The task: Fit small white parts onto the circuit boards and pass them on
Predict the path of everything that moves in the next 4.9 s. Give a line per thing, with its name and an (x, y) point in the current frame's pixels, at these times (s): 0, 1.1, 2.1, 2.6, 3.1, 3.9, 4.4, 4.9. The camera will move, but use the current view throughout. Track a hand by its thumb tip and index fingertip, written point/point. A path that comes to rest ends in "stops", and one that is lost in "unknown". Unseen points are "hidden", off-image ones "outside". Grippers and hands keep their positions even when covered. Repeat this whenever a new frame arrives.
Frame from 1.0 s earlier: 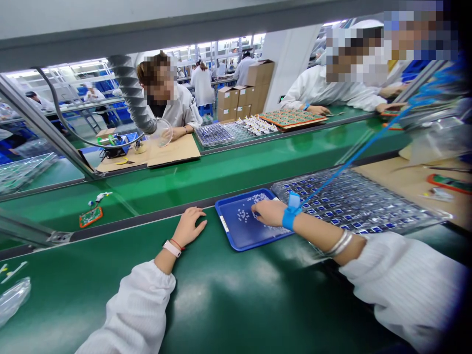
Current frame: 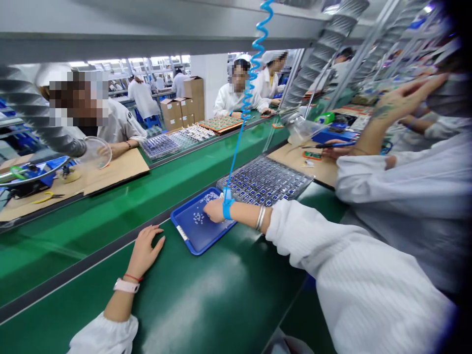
left hand: (164, 238)/(163, 232) (166, 255)/(166, 247) stops
right hand: (212, 216)/(212, 216) (232, 175)/(233, 176) (245, 185)/(256, 189) (242, 177)/(245, 180) (238, 168)/(240, 171) (239, 164)/(241, 168) (228, 176)/(238, 183) (231, 170)/(236, 178)

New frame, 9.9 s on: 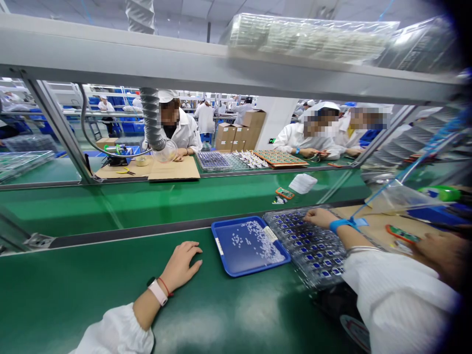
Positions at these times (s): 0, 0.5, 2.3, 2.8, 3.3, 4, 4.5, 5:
green circuit board in orange frame: (285, 194) (285, 194) hidden (160, 229) (161, 286) (193, 289) stops
left hand: (200, 261)/(203, 254) (200, 261)/(203, 254) (201, 260)/(203, 254) (215, 331)/(241, 310) (164, 275)/(172, 251) (199, 306)/(196, 273) (197, 306)/(194, 274) (195, 269)/(197, 272)

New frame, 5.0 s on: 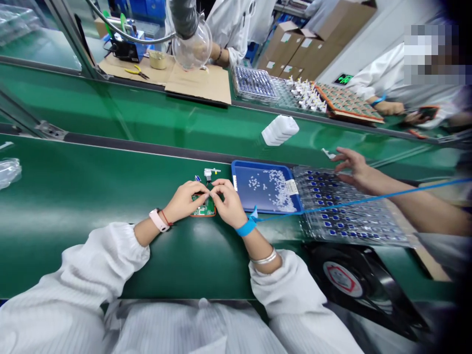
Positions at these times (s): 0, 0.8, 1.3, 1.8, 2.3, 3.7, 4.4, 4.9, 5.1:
green circuit board in orange frame: (205, 207) (202, 208) (204, 204) (204, 204) (201, 206) (178, 123) (160, 103) stops
left hand: (210, 194)/(211, 197) (204, 197)/(204, 201) (204, 200)/(205, 196) (204, 200)/(206, 198) (207, 197)/(208, 200) (173, 134)/(168, 118) (174, 123)/(164, 136) (173, 118)/(163, 128) (206, 125)/(194, 140)
right hand: (211, 193)/(211, 197) (208, 198)/(209, 204) (269, 185)/(268, 190) (269, 188)/(271, 194) (209, 197)/(208, 201) (268, 184)/(266, 188) (267, 184)/(266, 188) (269, 180)/(269, 184) (229, 187)/(226, 189)

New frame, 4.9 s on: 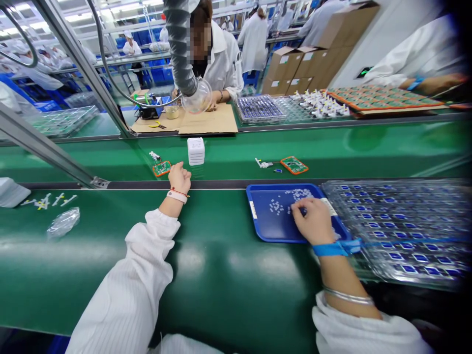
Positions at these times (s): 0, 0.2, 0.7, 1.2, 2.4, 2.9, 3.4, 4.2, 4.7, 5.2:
green circuit board in orange frame: hidden hidden hidden hidden (227, 190) (226, 215) (220, 232) (219, 229) (221, 230) (218, 232)
left hand: (185, 160)/(177, 170) (212, 162)/(203, 176) (299, 221)/(279, 223) (289, 220)/(273, 220) (224, 201)/(224, 183) (225, 228)/(225, 207) (226, 223)/(228, 224) (223, 224)/(224, 223) (224, 223)/(225, 222) (226, 223)/(226, 225)
right hand: (293, 205)/(293, 209) (243, 219)/(242, 220) (224, 241)/(222, 219) (220, 242)/(215, 223) (293, 207)/(295, 210) (292, 213)/(293, 218) (233, 221)/(233, 226) (258, 212)/(256, 217) (293, 214)/(295, 218) (228, 222)/(228, 227)

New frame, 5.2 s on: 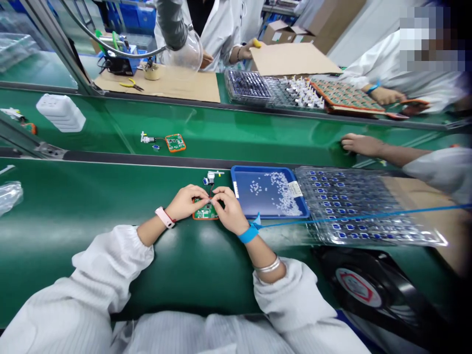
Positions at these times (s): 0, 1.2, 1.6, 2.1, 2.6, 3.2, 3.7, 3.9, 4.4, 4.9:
green circuit board in orange frame: (206, 210) (221, 165) (187, 139) (172, 140) stops
green circuit board in orange frame: (176, 143) (176, 143) (176, 143) (130, 135) (194, 171) (206, 213) stops
left hand: (210, 201)/(210, 203) (215, 176)/(209, 153) (189, 141)/(180, 129) (150, 137)/(136, 139) (192, 185)/(189, 167) (210, 205)/(211, 207) (207, 204)/(207, 207) (207, 203)/(208, 203) stops
right hand: (212, 200)/(211, 205) (270, 187)/(272, 194) (268, 188)/(268, 192) (270, 190)/(269, 195) (229, 199)/(227, 202) (214, 205)/(213, 208) (214, 204)/(213, 209) (221, 201)/(218, 206) (269, 187)/(268, 192) (266, 192)/(267, 196)

